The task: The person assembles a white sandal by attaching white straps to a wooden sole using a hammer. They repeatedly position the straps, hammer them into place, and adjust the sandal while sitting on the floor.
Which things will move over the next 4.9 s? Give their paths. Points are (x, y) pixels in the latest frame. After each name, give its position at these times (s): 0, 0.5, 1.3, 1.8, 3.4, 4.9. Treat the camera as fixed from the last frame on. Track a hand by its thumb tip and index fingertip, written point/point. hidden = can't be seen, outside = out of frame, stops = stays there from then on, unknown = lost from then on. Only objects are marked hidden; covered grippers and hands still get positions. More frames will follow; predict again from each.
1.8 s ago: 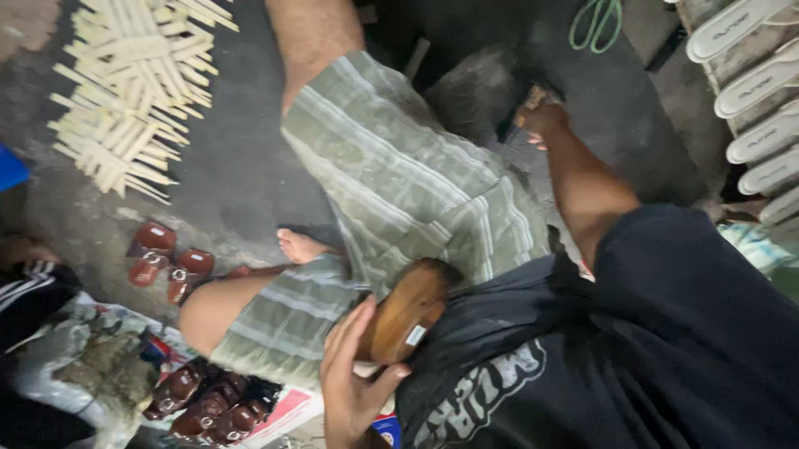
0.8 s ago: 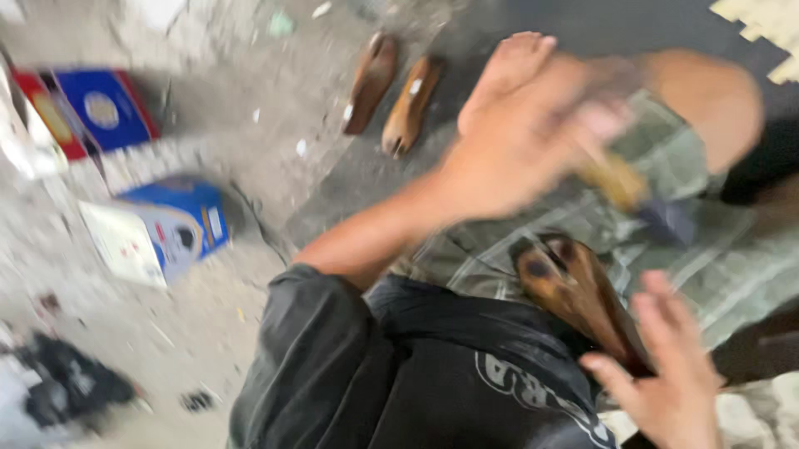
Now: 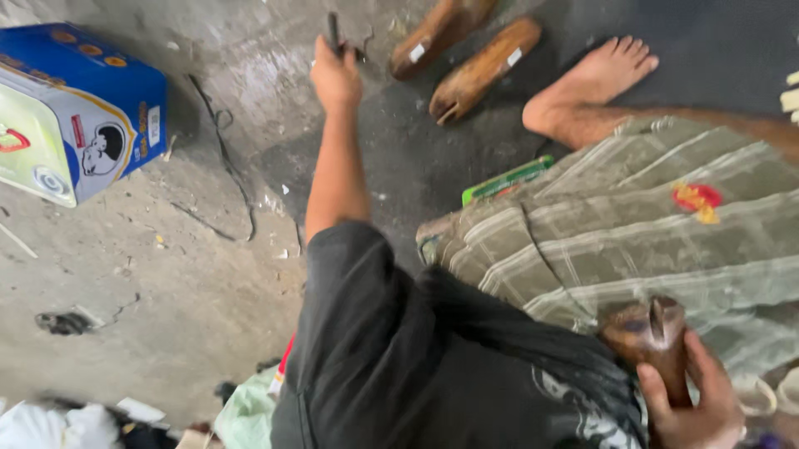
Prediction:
wooden shoe last: (652, 352) (669, 340) (614, 257) (588, 309) (588, 309) (596, 300)
hammer with wooden handle: (340, 45) (352, 64) outside (764, 396) (730, 412) (730, 412)
left hand: (349, 38)/(334, 39) (356, 45)/(345, 45) outside (789, 428)/outside outside (796, 376)/(743, 400)
right hand: (647, 370)/(690, 343) (667, 349)/(718, 330) (695, 349)/(743, 318) outside outside outside

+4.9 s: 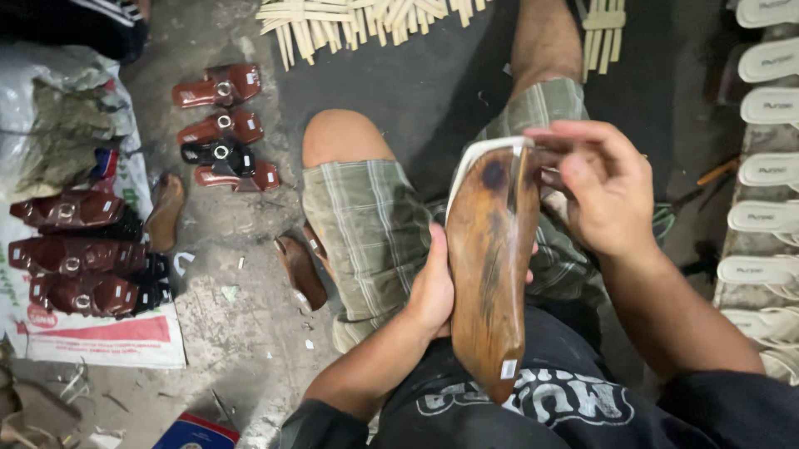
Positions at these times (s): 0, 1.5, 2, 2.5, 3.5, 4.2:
wooden shoe last: (491, 264) (452, 259) (456, 257) (454, 256) (466, 263) (504, 283)
white sandal insole: (474, 243) (482, 158) (487, 157) (486, 153) (496, 194) (502, 263)
white multi-strap sandal upper: (604, 25) hidden (612, 24) (612, 43) (611, 100) (533, 270)
left hand: (431, 223)/(509, 227) (477, 139)/(465, 130) (480, 134)/(468, 124) (479, 134)/(468, 125) (494, 168)/(473, 128) (451, 251)/(486, 176)

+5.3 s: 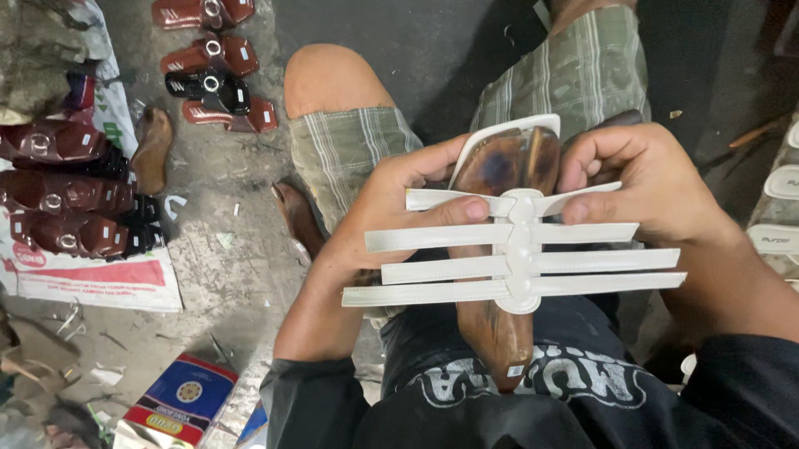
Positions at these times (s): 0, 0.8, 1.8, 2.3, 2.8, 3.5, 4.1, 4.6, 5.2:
wooden shoe last: (502, 249) (511, 239) (517, 260) (569, 268) (549, 279) (489, 221) (504, 219) (504, 223) (493, 226)
white sandal insole: (499, 231) (508, 214) (517, 231) (559, 242) (535, 253) (484, 198) (494, 198) (498, 205) (490, 208)
white multi-strap sandal upper: (521, 249) (504, 262) (538, 278) (584, 304) (563, 294) (500, 213) (525, 222) (519, 234) (501, 244)
left hand: (485, 213)/(496, 147) (478, 212)/(484, 150) (505, 238)/(509, 163) (483, 230)/(473, 229) (492, 211)/(486, 199) (429, 214)/(487, 204) (443, 225)/(487, 196) (468, 261)/(464, 203) (515, 302)/(464, 213)
right hand: (568, 215)/(568, 192) (561, 187)/(556, 173) (587, 223)/(568, 178) (657, 228)/(649, 174) (606, 224)/(596, 171) (622, 127)/(582, 130) (577, 263)/(563, 236) (548, 277)/(544, 257) (534, 290)/(524, 253)

